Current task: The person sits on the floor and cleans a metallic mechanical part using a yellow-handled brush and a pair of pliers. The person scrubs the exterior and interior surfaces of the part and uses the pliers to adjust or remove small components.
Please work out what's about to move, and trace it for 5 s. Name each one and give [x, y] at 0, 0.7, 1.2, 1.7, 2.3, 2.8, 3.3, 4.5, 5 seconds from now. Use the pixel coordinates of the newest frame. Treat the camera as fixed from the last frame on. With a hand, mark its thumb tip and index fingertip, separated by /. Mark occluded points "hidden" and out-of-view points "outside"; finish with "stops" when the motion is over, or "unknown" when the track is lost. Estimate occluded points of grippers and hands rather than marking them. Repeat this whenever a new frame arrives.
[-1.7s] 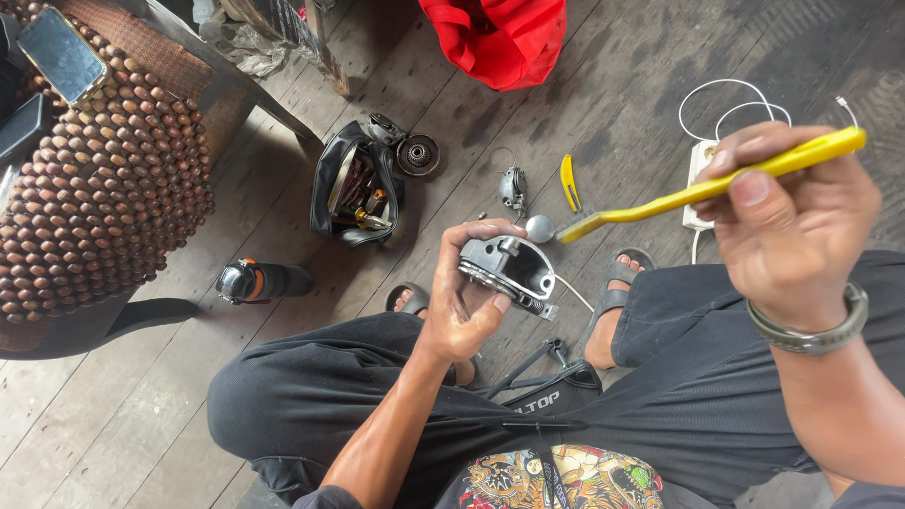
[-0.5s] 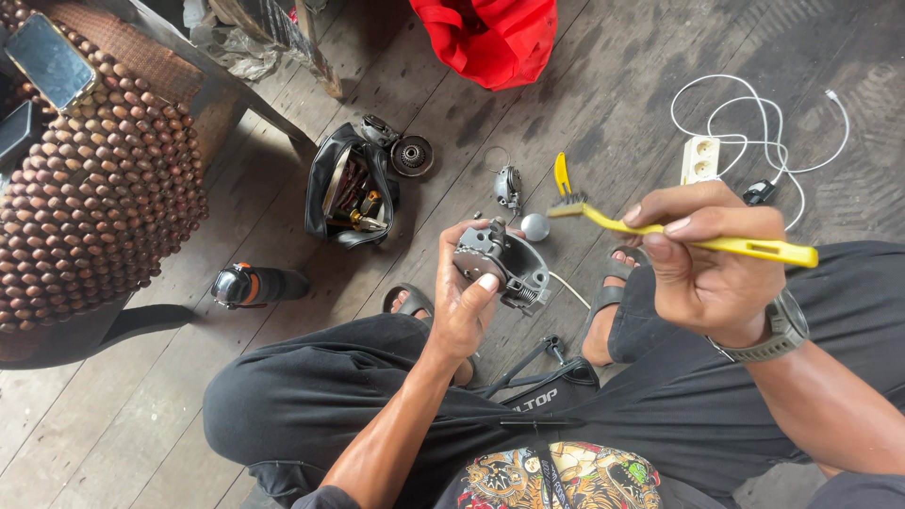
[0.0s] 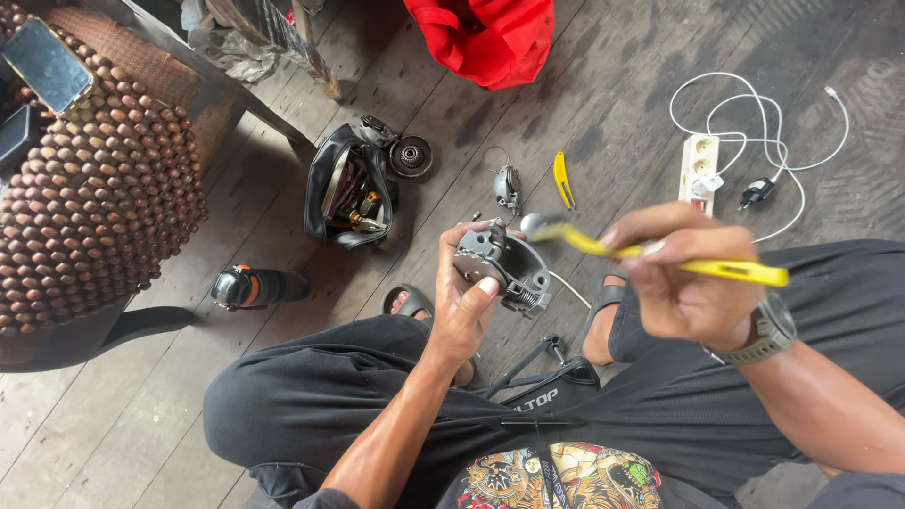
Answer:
yellow-handled wire brush: [655, 259] [599, 275] [609, 270] [631, 271] [599, 278] [676, 259] [589, 309] [642, 275] [659, 258]
left hand: [494, 283]/[487, 226] [491, 279]/[487, 227] [488, 280]/[490, 226] [486, 280]/[490, 229] [490, 280]/[493, 229] [485, 296]/[479, 236] [490, 305]/[482, 252] [487, 288]/[473, 236] [479, 274]/[487, 225]
right hand: [623, 257]/[646, 256] [586, 285]/[592, 275] [597, 279]/[609, 264] [616, 277]/[633, 262] [587, 285]/[599, 272] [660, 257]/[696, 252] [577, 320]/[584, 305] [614, 280]/[625, 273] [638, 257]/[668, 246]

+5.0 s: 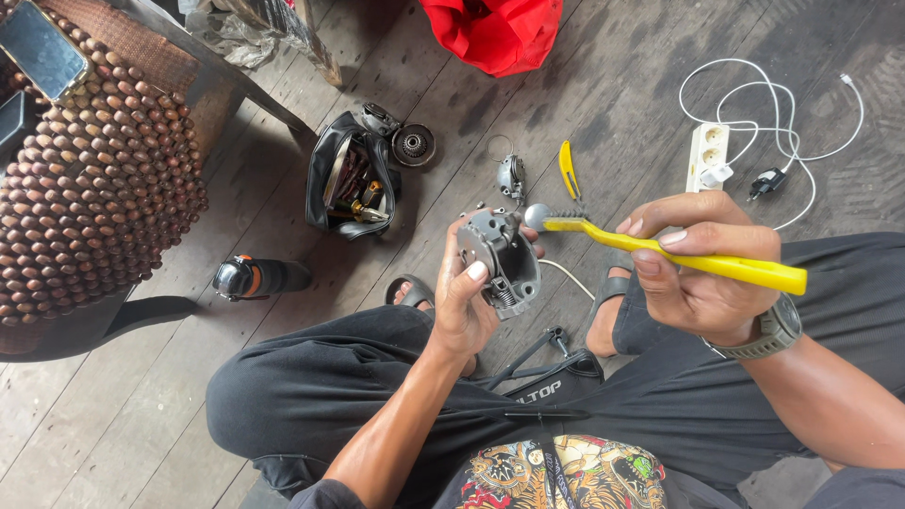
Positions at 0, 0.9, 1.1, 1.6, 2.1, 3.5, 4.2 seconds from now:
gray metal mechanical housing: [498, 262] [500, 286] [500, 284] [502, 280] [499, 274] [509, 268] [517, 271]
yellow-handled wire brush: [670, 253] [718, 338] [706, 357] [667, 341] [685, 331] [638, 268] [600, 266]
left hand: [483, 267]/[492, 217] [476, 285]/[528, 227] [472, 281]/[529, 226] [476, 272]/[533, 222] [471, 263]/[533, 224] [492, 249]/[529, 247] [497, 251]/[531, 251]
right hand: [648, 251]/[680, 240] [716, 342]/[737, 319] [693, 377]/[690, 335] [649, 356]/[658, 328] [657, 340]/[666, 315] [615, 270]/[613, 262] [592, 278]/[598, 262]

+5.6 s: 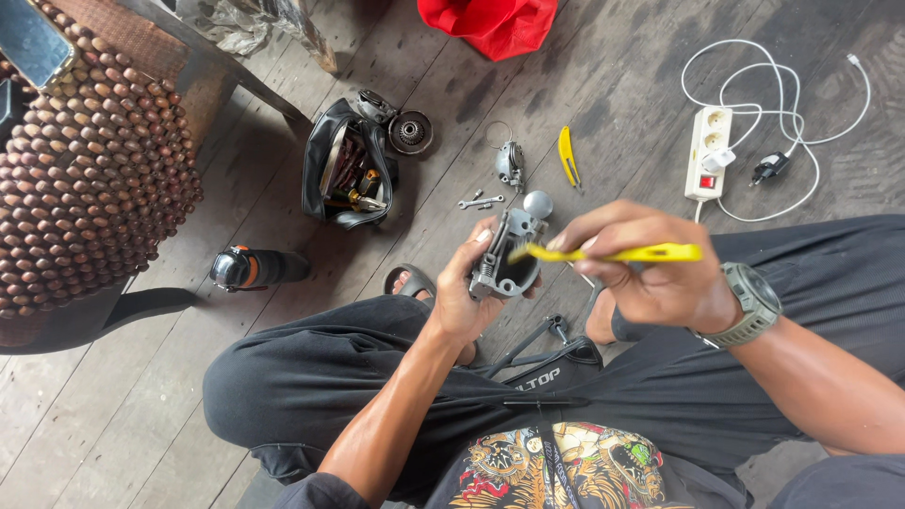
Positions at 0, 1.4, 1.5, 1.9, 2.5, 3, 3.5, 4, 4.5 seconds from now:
yellow-handled wire brush: [605, 254] [611, 283] [684, 237] [580, 297] [583, 298] [576, 296] [696, 255] [670, 285] [698, 318]
left hand: [486, 234]/[517, 225] [480, 238]/[502, 209] [477, 238]/[502, 211] [485, 235]/[511, 207] [481, 237]/[506, 198] [478, 235]/[504, 204] [482, 239]/[513, 219] [486, 248]/[518, 205] [475, 264]/[504, 192]
right hand: [593, 261]/[594, 253] [584, 285]/[586, 277] [641, 259]/[652, 247] [563, 305]/[569, 293] [569, 299]/[566, 298] [562, 296]/[555, 295] [661, 257]/[682, 247] [651, 288]/[681, 276] [685, 326]/[719, 303]

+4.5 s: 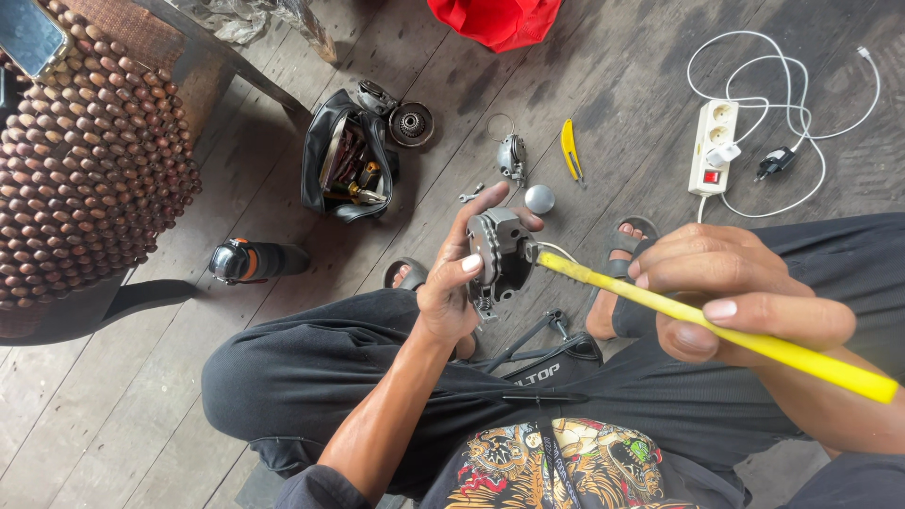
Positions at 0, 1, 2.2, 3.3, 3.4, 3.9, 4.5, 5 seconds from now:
gray metal mechanical housing: [501, 257] [480, 247] [481, 245] [475, 239] [471, 240] [475, 246] [478, 243] [479, 231]
yellow-handled wire brush: [703, 320] [568, 294] [571, 271] [595, 275] [586, 283] [633, 294] [599, 292] [624, 252]
left hand: [475, 261]/[506, 188] [466, 260]/[482, 181] [469, 255]/[478, 183] [460, 249]/[470, 179] [458, 246]/[468, 180] [463, 257]/[470, 181] [473, 258]/[475, 183] [470, 224]/[467, 174]
right hand: [689, 328]/[725, 305] [541, 292]/[536, 280] [546, 269]/[537, 264] [571, 267]/[563, 272] [571, 272]/[562, 277] [596, 277]/[592, 284] [572, 281]/[561, 280] [591, 246]/[588, 238]

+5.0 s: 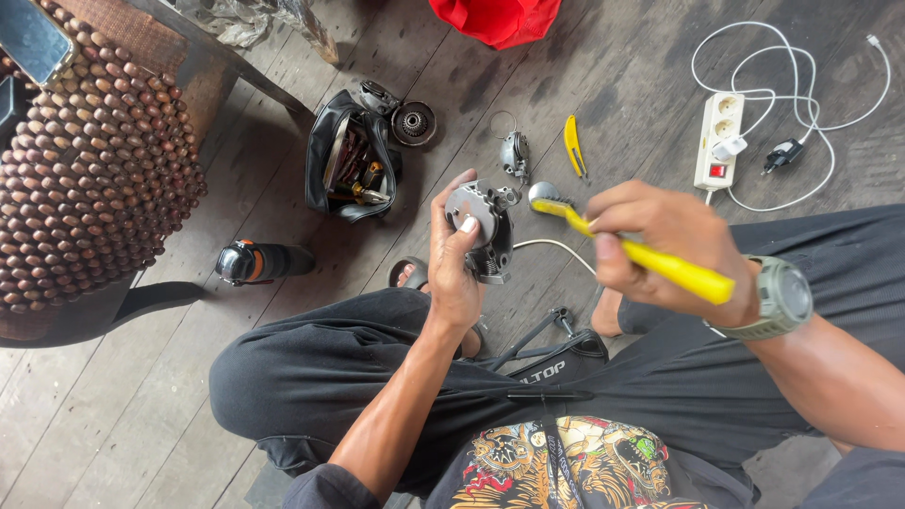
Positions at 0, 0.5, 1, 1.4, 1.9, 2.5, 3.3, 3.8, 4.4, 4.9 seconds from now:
gray metal mechanical housing: [481, 230] [483, 228] [489, 230] [497, 233] [504, 239] [510, 245] [470, 213] [463, 209] [468, 216] [474, 222]
yellow-handled wire brush: [626, 249] [606, 264] [596, 265] [652, 223] [644, 195] [626, 185] [535, 192] [512, 253] stops
yellow and gray curved hand tool: [574, 146] [574, 146] [574, 146] [574, 146] [574, 146] [574, 146] [574, 146] [574, 146] [569, 137] outside
left hand: [471, 224]/[468, 173] [473, 220]/[471, 178] [474, 218]/[481, 190] [473, 219]/[492, 216] [480, 223]/[508, 192] [487, 228]/[524, 195] [478, 214]/[461, 175] [443, 205]/[450, 178] [426, 193]/[475, 175] [425, 184]/[490, 183]
right hand: [594, 243]/[590, 236] [573, 253]/[573, 251] [576, 258]/[570, 245] [628, 212]/[630, 201] [620, 200]/[607, 173] [609, 195]/[607, 167] [539, 195]/[531, 190] [503, 258]/[500, 255] [567, 174]/[582, 160] [575, 27]/[606, 7]

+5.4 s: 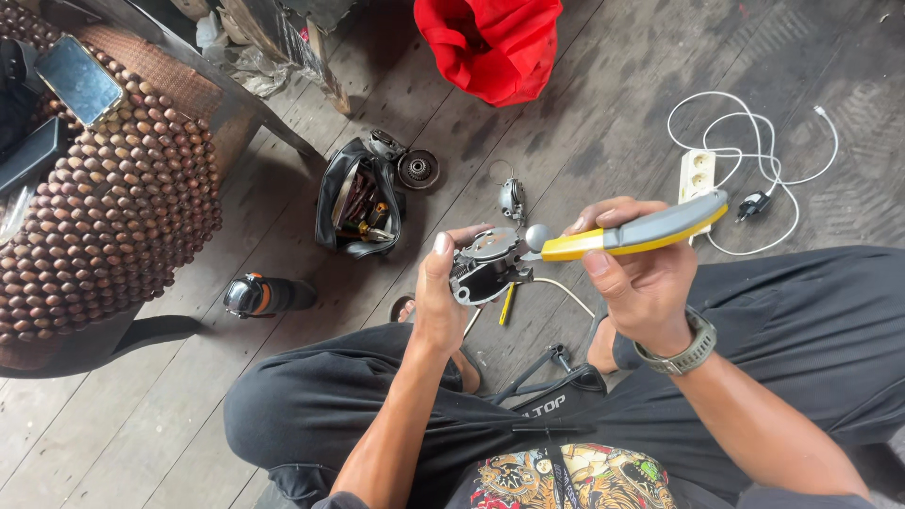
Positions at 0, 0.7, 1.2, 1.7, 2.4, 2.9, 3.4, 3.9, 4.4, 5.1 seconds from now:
gray metal mechanical housing: [488, 266] [492, 274] [496, 276] [495, 277] [503, 289] [506, 299] [506, 297] [507, 295] [504, 296] [500, 298]
yellow and gray curved hand tool: [633, 233] [649, 264] [647, 280] [658, 276] [676, 255] [667, 271] [675, 283] [709, 295] [716, 304] [746, 299]
left hand: [446, 240]/[494, 223] [456, 250]/[501, 230] [461, 249]/[505, 229] [457, 251]/[506, 230] [455, 261]/[515, 238] [456, 267]/[525, 253] [459, 265]/[524, 249] [459, 266]/[520, 250] [456, 267]/[522, 247] [441, 268]/[514, 257]
right hand: [588, 245]/[607, 220] [579, 263]/[606, 246] [565, 273]/[595, 260] [580, 269]/[607, 258] [611, 261]/[638, 248] [598, 299]/[629, 270] [591, 290]/[623, 270] [592, 292]/[630, 275] [589, 291]/[627, 272] [597, 278]/[632, 262]

